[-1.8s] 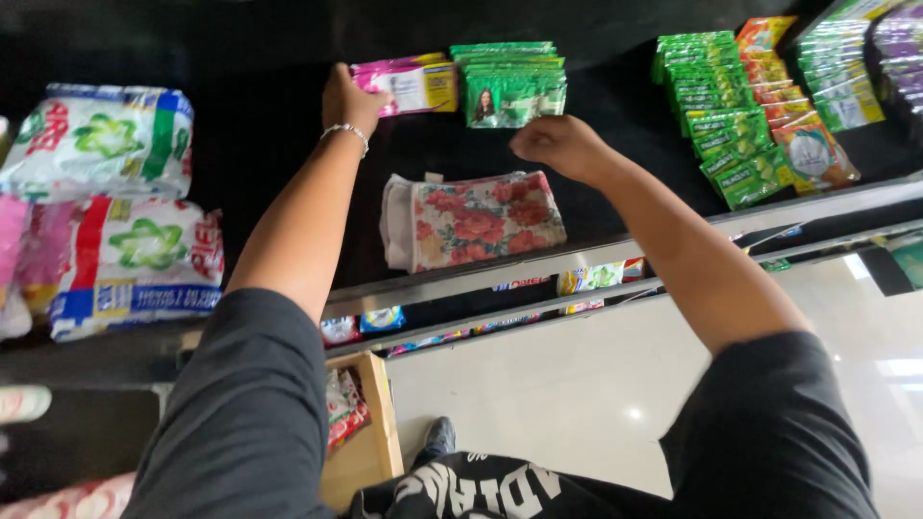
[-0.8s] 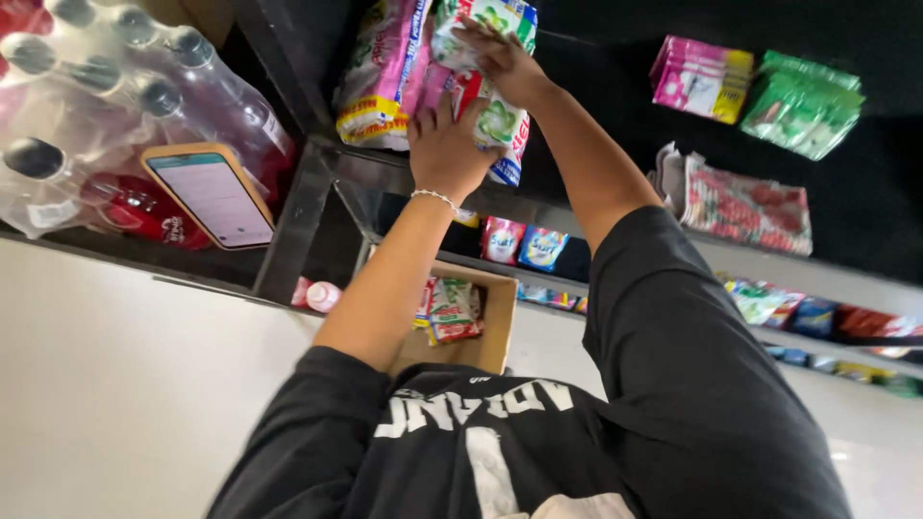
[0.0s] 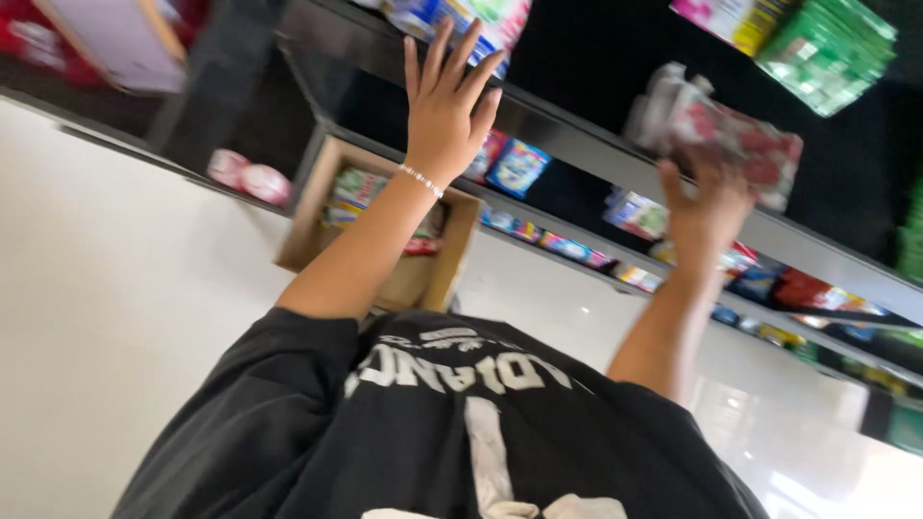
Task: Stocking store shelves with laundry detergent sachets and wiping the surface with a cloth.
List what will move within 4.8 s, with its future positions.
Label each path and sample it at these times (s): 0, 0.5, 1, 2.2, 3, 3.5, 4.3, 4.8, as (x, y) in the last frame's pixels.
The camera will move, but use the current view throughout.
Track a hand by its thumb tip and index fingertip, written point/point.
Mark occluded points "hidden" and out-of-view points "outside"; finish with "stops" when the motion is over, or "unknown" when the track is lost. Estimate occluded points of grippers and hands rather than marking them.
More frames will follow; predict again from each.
floral cloth: (718, 137) (688, 145) (693, 138) (375, 322) (359, 303) (354, 306) (336, 273) (420, 275)
white and green Ariel sachet: hidden hidden hidden hidden hidden (396, 195) (409, 260) (448, 304)
white and green Ariel sachet: hidden hidden hidden hidden hidden hidden (417, 315) (429, 361)
left hand: (493, 88)/(499, 61) (660, 137)/(668, 51) (599, 154)/(599, 97) (384, 336)/(342, 283) (348, 308)/(343, 294) (349, 314)/(341, 303) (366, 296)/(317, 269) (439, 313)/(410, 249)
right hand: (662, 168)/(688, 150) (614, 193)/(647, 157) (625, 253)/(617, 207) (392, 305)/(380, 284) (438, 242)/(437, 246) (379, 191)/(385, 206) (410, 282)/(400, 266) (440, 335)/(432, 319)

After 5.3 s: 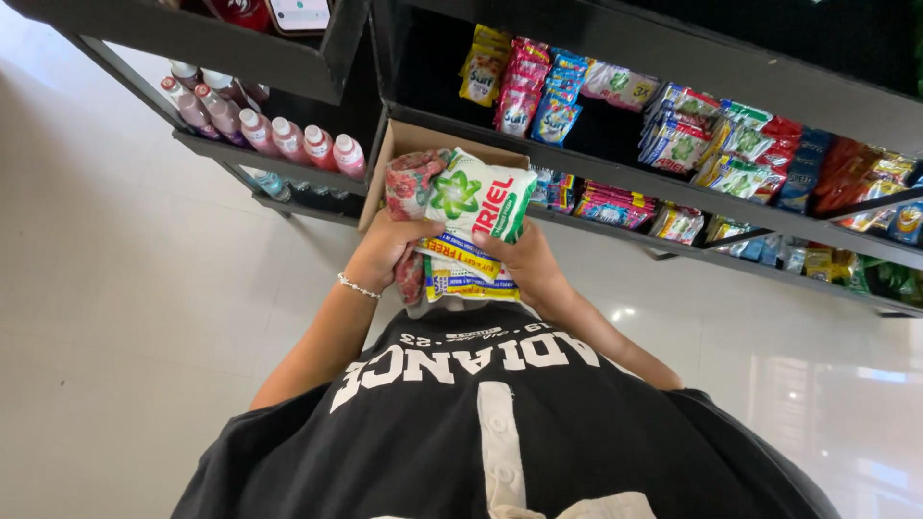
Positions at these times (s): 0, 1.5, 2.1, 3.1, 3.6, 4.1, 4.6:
floral cloth: (411, 202) (490, 134) (464, 173) (422, 194) (470, 240) (457, 251) (452, 234)
white and green Ariel sachet: (476, 209) (499, 228) (485, 240) (477, 237) outside outside outside
white and green Ariel sachet: (470, 281) hidden hidden hidden (449, 191) (444, 202) (439, 184)
left hand: (440, 226)/(445, 206) (504, 165)/(477, 121) (455, 195)/(485, 198) (440, 213)/(466, 206) (417, 192)/(433, 183) (413, 202)/(429, 195) (406, 185)/(419, 177)
right hand: (475, 234)/(473, 221) (549, 226)/(495, 198) (522, 210)/(531, 174) (526, 244)/(509, 233) outside outside outside

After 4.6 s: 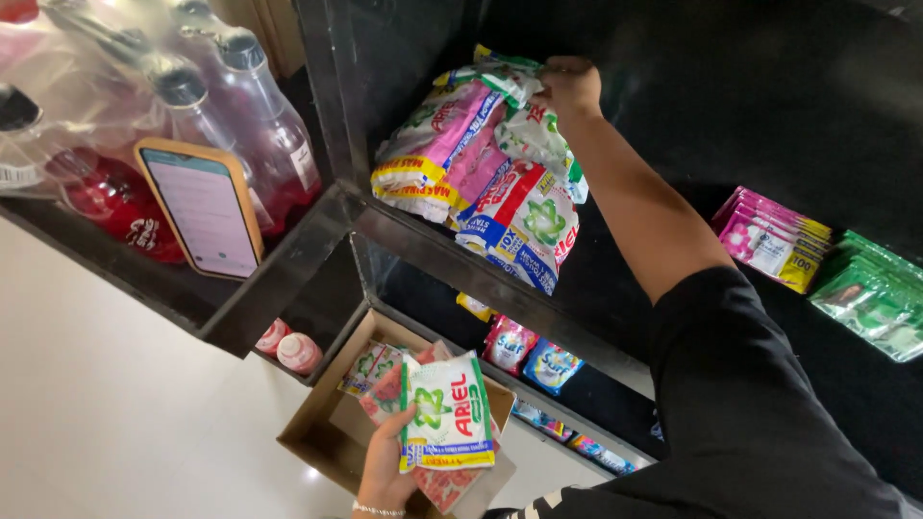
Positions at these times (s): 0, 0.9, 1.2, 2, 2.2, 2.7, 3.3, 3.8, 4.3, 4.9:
floral cloth: (444, 476) (348, 431) (305, 503) (369, 449) (382, 399) outside (470, 417) (418, 479) (431, 470) (426, 474)
white and green Ariel sachet: (446, 412) (420, 451) (438, 472) outside (409, 494) (503, 511) (491, 500) (545, 455) (595, 135) (568, 152)
left hand: (412, 408)/(428, 397) (370, 460)/(379, 420) (267, 505)/(285, 458) (332, 487)/(356, 432) (369, 468)/(403, 443) outside (431, 471)/(438, 440) (389, 461)/(403, 414) (389, 454)/(399, 418) (391, 468)/(391, 431)
right hand: (547, 75)/(547, 59) (449, 411)/(427, 405) (487, 450)/(445, 417) (447, 503)/(396, 485) (458, 466)/(444, 439) (498, 445)/(500, 399) outside/(517, 479) (598, 457)/(575, 422) (653, 127)/(618, 121) (590, 167)/(594, 156)

